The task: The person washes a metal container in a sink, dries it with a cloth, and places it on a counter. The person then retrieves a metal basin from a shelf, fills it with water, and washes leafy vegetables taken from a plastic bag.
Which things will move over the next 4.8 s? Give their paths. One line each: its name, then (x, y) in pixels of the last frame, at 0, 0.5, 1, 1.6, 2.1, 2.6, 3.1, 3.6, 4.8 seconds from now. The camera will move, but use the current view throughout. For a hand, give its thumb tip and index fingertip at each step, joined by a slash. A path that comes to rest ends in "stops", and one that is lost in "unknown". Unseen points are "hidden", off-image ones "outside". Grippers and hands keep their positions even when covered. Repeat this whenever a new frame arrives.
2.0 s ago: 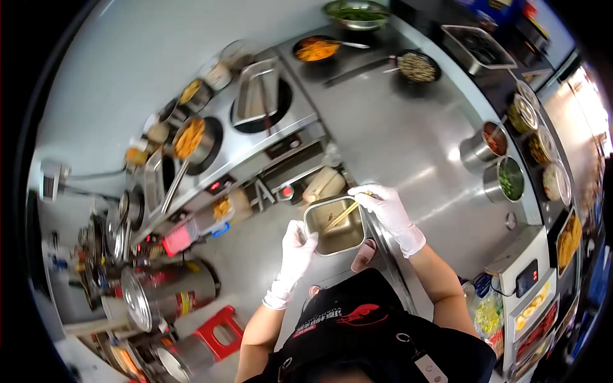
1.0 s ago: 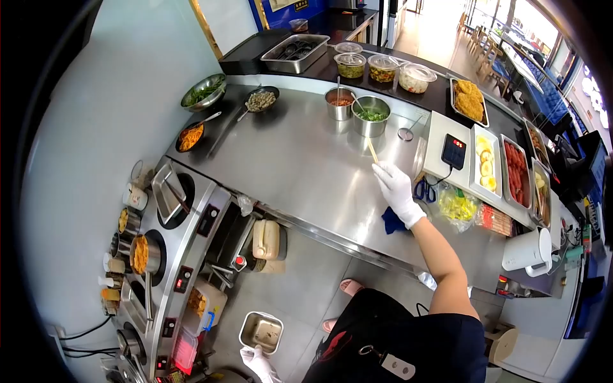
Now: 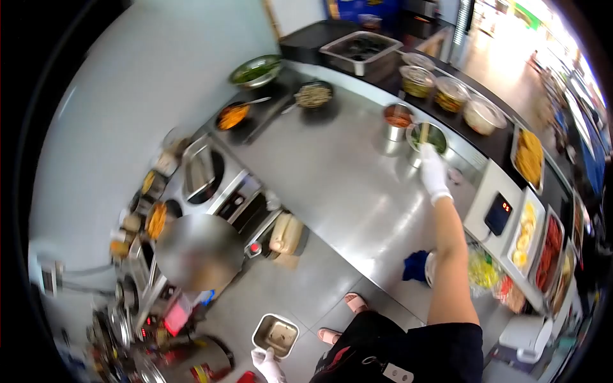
small square steel container: (276, 336) outside outside outside outside outside outside outside outside
wooden chopsticks: (423, 135) (401, 201) hidden hidden hidden hidden hidden hidden hidden
large round steel pot lid: (146, 368) (146, 368) (146, 368) (146, 368) (146, 368) (146, 368) (156, 376) (130, 378) (139, 382)
left hand: (270, 349)/(265, 351) outside outside outside outside outside outside outside outside
right hand: (428, 155)/(424, 145) (308, 284)/(302, 275) outside outside outside outside (145, 377)/(144, 374) (122, 379)/(121, 378) (128, 378)/(129, 378)

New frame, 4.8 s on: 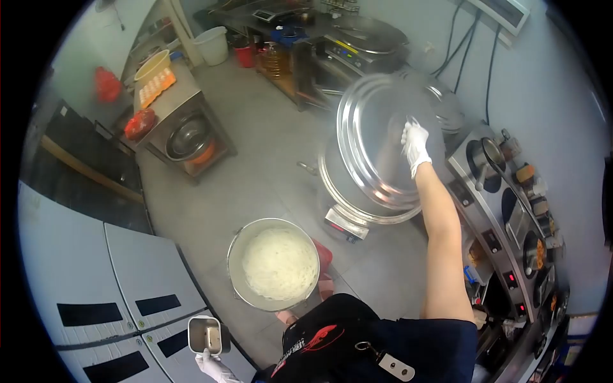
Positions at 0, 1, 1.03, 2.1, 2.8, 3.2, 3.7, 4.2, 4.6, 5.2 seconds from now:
small square steel container: (207, 335) (209, 337) (208, 336) (168, 307) (168, 290) (152, 247) (126, 195) (143, 135) (176, 78) (217, 39)
large round steel pot lid: (391, 141) (382, 164) stops
left hand: (204, 349)/(201, 348) (206, 351)/(202, 348) (204, 350)/(200, 348) (161, 318)/(158, 314) (159, 301)/(157, 295) (145, 257)/(142, 258) (120, 203)/(117, 203) (136, 142)/(133, 142) (169, 83)/(166, 84) (210, 43)/(207, 43)
right hand: (407, 123)/(407, 124) (375, 178)/(380, 170) (374, 191)/(378, 182) (340, 259)/(340, 264) (341, 234)/(340, 240) (361, 280)/(363, 288) (354, 230)/(358, 226) (283, 124)/(281, 126) (225, 87)/(229, 88) (263, 59)/(267, 62)

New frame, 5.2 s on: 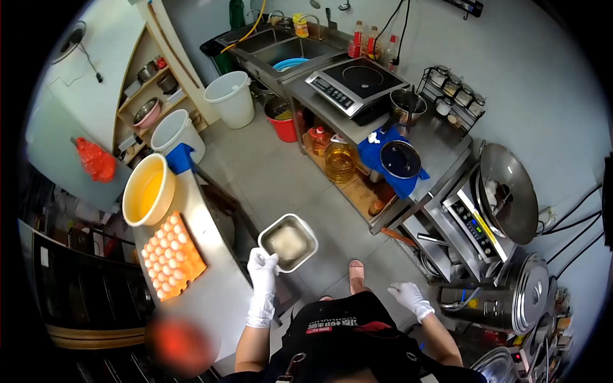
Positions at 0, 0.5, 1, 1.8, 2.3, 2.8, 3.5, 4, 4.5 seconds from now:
small square steel container: (288, 243) (257, 191) (214, 129) (179, 91) (174, 79) (188, 67) (245, 29) (258, 31) (228, 43)
small pale food scrap: (374, 138) (371, 135) (301, 99) (230, 73) (218, 69) hidden hidden hidden hidden
left hand: (274, 254)/(268, 257) (250, 204)/(246, 206) (208, 137)/(203, 137) (175, 96)/(173, 96) (171, 82)/(169, 83) (184, 68)/(182, 69) (240, 31)/(238, 30) (253, 33)/(251, 32) (224, 46)/(223, 46)
right hand: (390, 290)/(392, 285) (362, 140)/(366, 134) (338, 118)/(336, 120) (227, 62)/(226, 64) (213, 61)/(214, 63) (202, 42)/(202, 43) (280, 26)/(283, 27) (284, 22)/(286, 24) (234, 40)/(235, 41)

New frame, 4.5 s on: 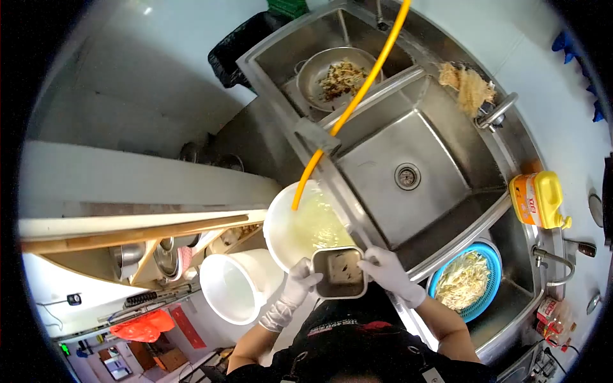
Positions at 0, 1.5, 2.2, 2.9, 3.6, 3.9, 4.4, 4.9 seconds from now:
small square steel container: (339, 273) (304, 219) (298, 222) (313, 259) (419, 160) (359, 44) outside (340, 210)
left hand: (322, 271)/(318, 267) (288, 211)/(288, 212) (283, 215)/(282, 218) (293, 251)/(295, 249) (326, 235)/(330, 232) (273, 260)/(278, 260) (281, 285)/(286, 285) (267, 282)/(273, 282)
right hand: (361, 262)/(367, 262) (320, 215)/(322, 220) (315, 219)/(316, 221) (336, 262)/(337, 264) (443, 163)/(445, 169) (372, 51)/(379, 49) (332, 21)/(334, 22) (369, 214)/(371, 221)

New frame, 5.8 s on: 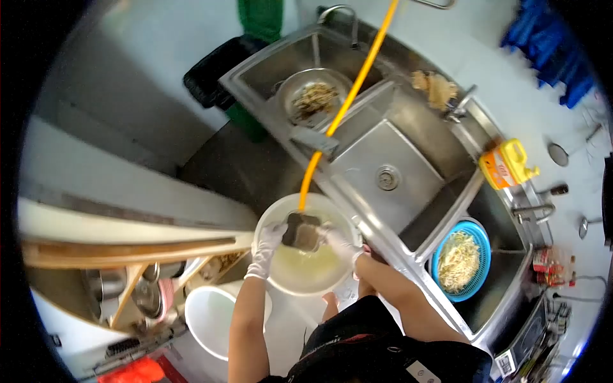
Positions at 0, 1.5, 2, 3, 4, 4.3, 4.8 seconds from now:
small square steel container: (303, 233) (316, 247) (395, 190) (418, 180) (417, 187) (413, 188) (414, 183)
tan dishcloth: (440, 90) (390, 196) hidden hidden hidden hidden hidden
left hand: (284, 227)/(280, 223) (298, 249)/(293, 243) (376, 186)/(374, 182) (406, 174)/(405, 173) (406, 178)/(405, 177) (402, 180)/(401, 180) (403, 174)/(401, 174)
right hand: (317, 228)/(319, 231) (395, 195)/(398, 182) (388, 192)/(387, 190) (393, 184)/(389, 183) (398, 192)/(398, 189) (393, 194)/(391, 193) (400, 190)/(396, 188)

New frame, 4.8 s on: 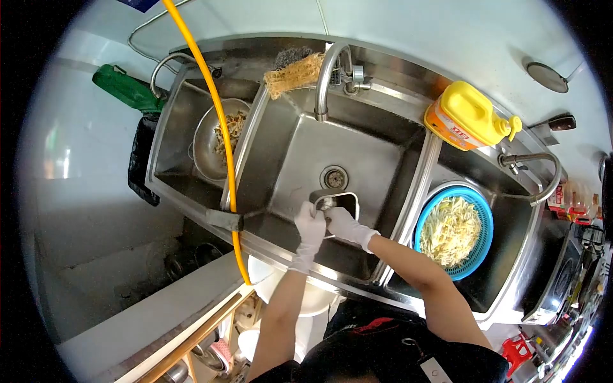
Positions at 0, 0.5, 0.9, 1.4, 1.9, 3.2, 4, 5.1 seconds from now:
small square steel container: (335, 213) (330, 205) (335, 216) (332, 210) (331, 208) (334, 213) (298, 198) (240, 173)
tan dishcloth: hidden (332, 196) (338, 191) (326, 208) hidden hidden (356, 208) (350, 212)
left hand: (317, 210)/(314, 214) (316, 204)/(311, 210) (315, 213)/(312, 215) (310, 202)/(310, 215) (310, 201)/(308, 213) (319, 210)/(316, 216) (281, 198)/(277, 208) (243, 205)/(237, 218)
right hand: (327, 222)/(324, 219) (336, 206)/(333, 196) (344, 195)/(341, 181) (328, 203)/(328, 197) (326, 225)/(325, 223) (328, 215)/(330, 213) (361, 212)/(356, 202) (354, 211)/(352, 201)

